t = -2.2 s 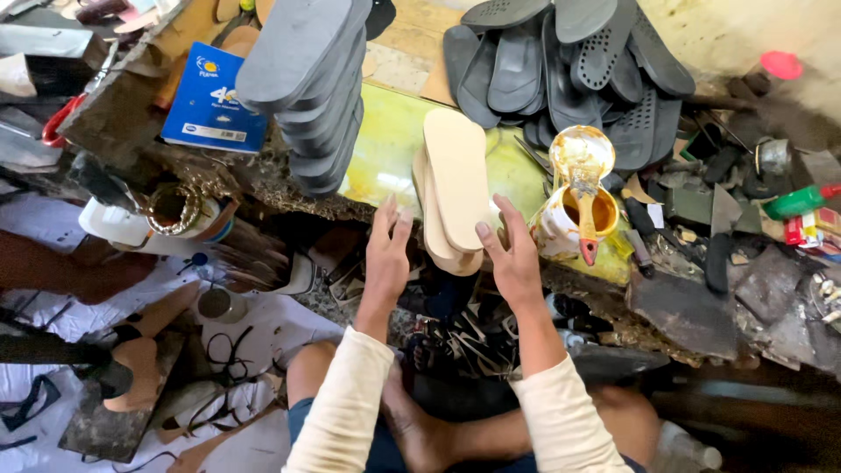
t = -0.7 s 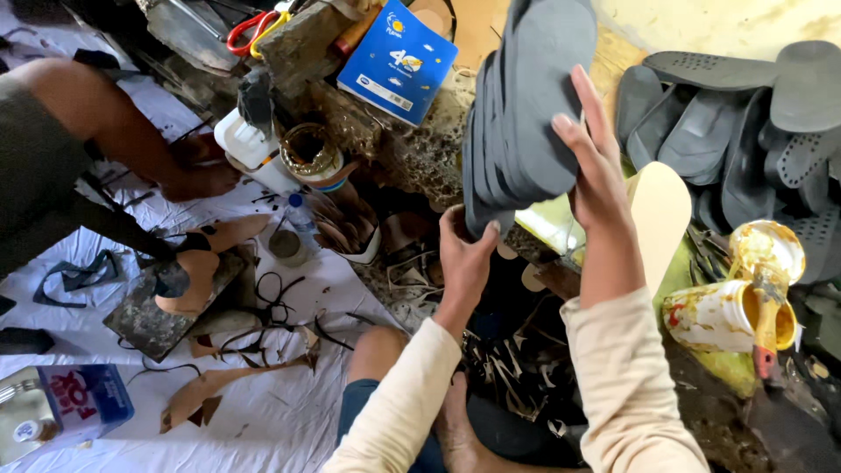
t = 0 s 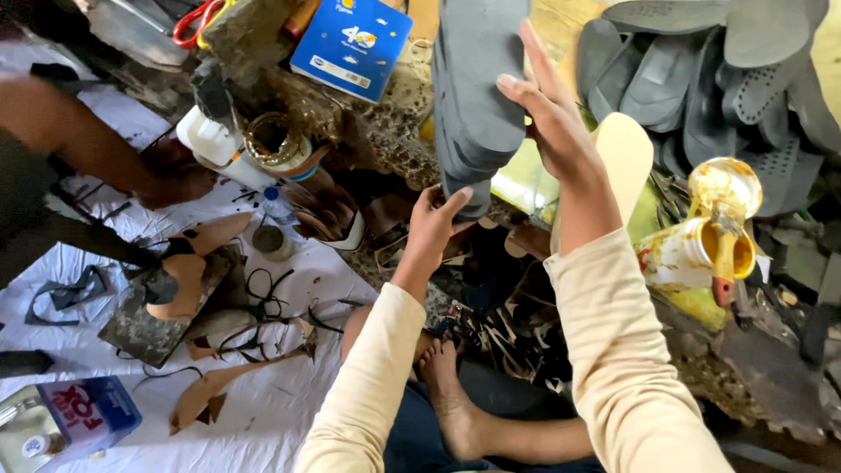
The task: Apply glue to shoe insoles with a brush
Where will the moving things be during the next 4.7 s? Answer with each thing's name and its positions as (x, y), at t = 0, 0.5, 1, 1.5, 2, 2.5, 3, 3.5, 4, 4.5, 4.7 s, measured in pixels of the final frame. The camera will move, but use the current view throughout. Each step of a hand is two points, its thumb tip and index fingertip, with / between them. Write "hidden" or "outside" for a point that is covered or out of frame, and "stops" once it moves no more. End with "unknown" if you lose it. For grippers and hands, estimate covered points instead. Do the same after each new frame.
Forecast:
stack of gray soles: (478, 99) (492, 108) (500, 103) (483, 91) (475, 87) (475, 87) (475, 87) (475, 87) (475, 87) (475, 87) hidden
left hand: (467, 188)/(454, 181) (478, 194)/(451, 167) (439, 169)/(425, 129) (494, 75)/(450, 47) (446, 156)/(434, 151) (511, 273)/(511, 262) (564, 245)/(531, 245) (511, 249)/(502, 253) (460, 197)/(447, 186) (419, 207)/(430, 196) (432, 246)/(438, 248)
right hand: (506, 80)/(524, 26) (531, 88)/(543, 48) (548, 85)/(547, 55) (538, 88)/(507, 85) (582, 102)/(546, 70) (595, 302)/(640, 267) (567, 383)/(566, 369) (610, 283)/(589, 258) (595, 266)/(590, 248) (538, 391)/(545, 410) (552, 431)/(555, 427)

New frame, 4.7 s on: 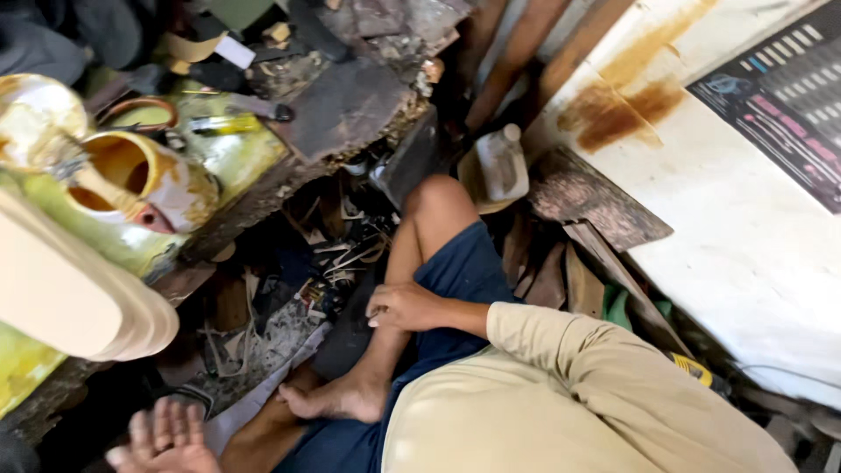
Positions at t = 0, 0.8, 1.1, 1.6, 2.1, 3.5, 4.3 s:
slotted wooden plank: (624, 279) (640, 288) (635, 282) (632, 261) (637, 249) (541, 284) (536, 274)
left hand: (111, 456)/(141, 415) (354, 335)/(340, 335) (349, 341)/(334, 339) (346, 306)/(339, 298) (467, 225)/(458, 209) (344, 371)/(332, 350) (285, 418)/(277, 401)
right hand: (370, 325)/(370, 316) (610, 276)/(625, 267) (595, 263)/(619, 251) (637, 253)/(635, 249) (638, 221)/(638, 227) (523, 298)/(537, 253) (497, 173)/(516, 157)

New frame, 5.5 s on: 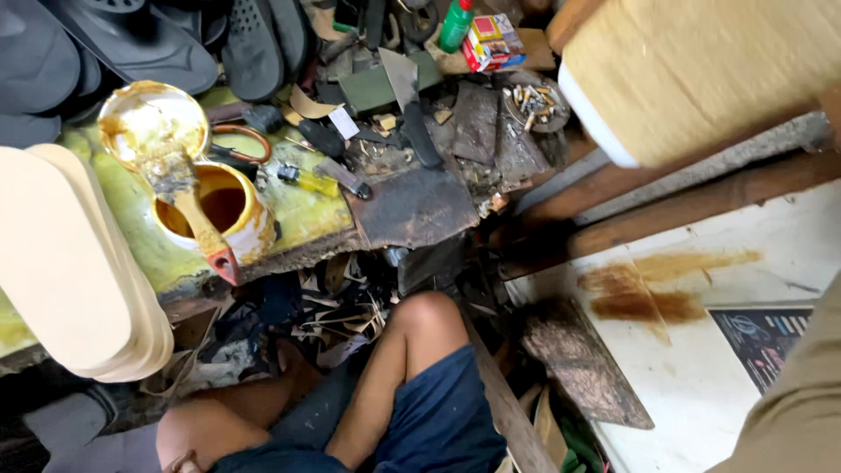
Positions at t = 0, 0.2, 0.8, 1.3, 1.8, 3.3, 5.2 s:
slotted wooden plank: (510, 407) (510, 407) (510, 407) (510, 407) (510, 407) (502, 352) (503, 333)

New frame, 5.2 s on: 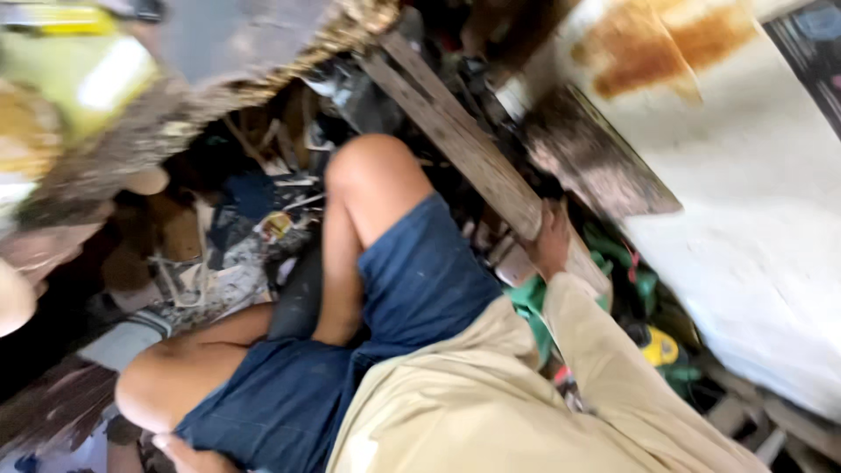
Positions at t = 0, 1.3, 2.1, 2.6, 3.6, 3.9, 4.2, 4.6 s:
beige insole: hidden outside (151, 419) (131, 440) (213, 345) (267, 362) (253, 368) (148, 421)
slotted wooden plank: (489, 168) (424, 179) stops
left hand: (198, 454)/(186, 438) outside/(66, 404) (109, 435)/(96, 406) outside (223, 389)/(225, 367) (264, 367)/(263, 342) (230, 368)/(242, 340) (127, 428)/(158, 344)
right hand: (513, 235)/(546, 197) outside (204, 456)/(169, 386) (239, 417)/(217, 401) (166, 348)/(137, 250) (181, 262)/(181, 285) outside outside

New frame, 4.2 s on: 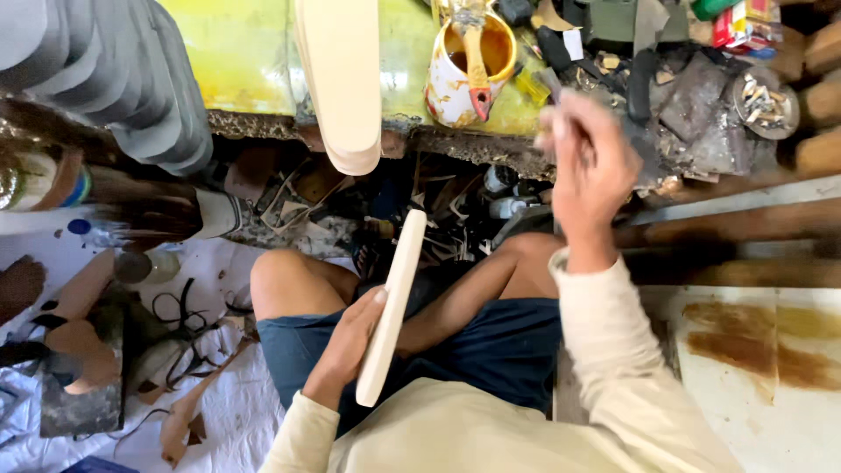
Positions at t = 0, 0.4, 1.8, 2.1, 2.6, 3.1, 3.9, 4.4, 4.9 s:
beige insole: (392, 309) (370, 282) (369, 308) (379, 288) (376, 287) (383, 286) (390, 280) (375, 271) (384, 260)
glue brush with red-tipped handle: (473, 59) (478, 16) (527, 19) (546, 47) (555, 140) (448, 307) (463, 224) (420, 365) (445, 306)
left hand: (384, 295)/(397, 285) (374, 276)/(414, 245) (357, 305)/(366, 277) (366, 290)/(360, 253) (367, 287)/(357, 252) (372, 280)/(361, 254) (385, 272)/(374, 245) (366, 260)/(360, 250) (374, 254)/(369, 246)
right hand: (563, 118)/(558, 96) (468, 24)/(454, 9) (544, 14)/(609, 42) (547, 38)/(556, 32) (556, 148)/(548, 133) (425, 312)/(434, 293) (434, 244)/(446, 224) (400, 358)/(397, 344) (416, 319)/(425, 293)

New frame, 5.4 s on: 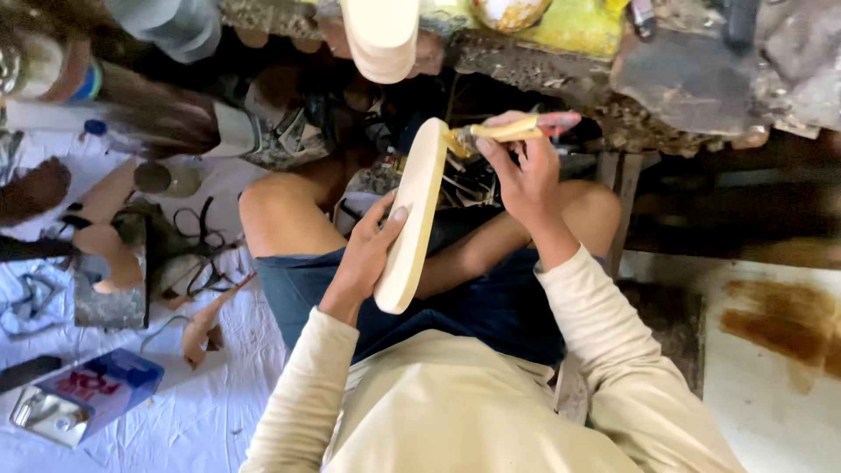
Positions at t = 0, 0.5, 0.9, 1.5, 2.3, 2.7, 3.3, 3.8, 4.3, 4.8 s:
beige insole: (413, 215) (389, 180) (377, 175) (362, 193) (437, 190) (419, 193) (423, 197) (371, 189) (338, 194) (389, 163)
glue brush with red-tipped handle: (506, 130) (452, 271) (447, 257) (474, 191) (585, 131) (527, 167) (530, 126) (681, 34) outside (568, 1)
left hand: (399, 208)/(397, 191) (375, 173)/(371, 174) (363, 173)/(355, 172) (371, 207)/(359, 192) (415, 207)/(414, 176) (402, 199)/(392, 170) (408, 202)/(396, 174) (350, 176)/(342, 161) (326, 203)/(321, 191) (367, 165)/(379, 146)
right hand: (473, 140)/(483, 125) (447, 266)/(441, 243) (429, 265)/(425, 240) (448, 197)/(472, 167) (583, 127)/(554, 119) (538, 152)/(516, 156) (530, 117)/(509, 118) (624, 23)/(637, 14) outside outside

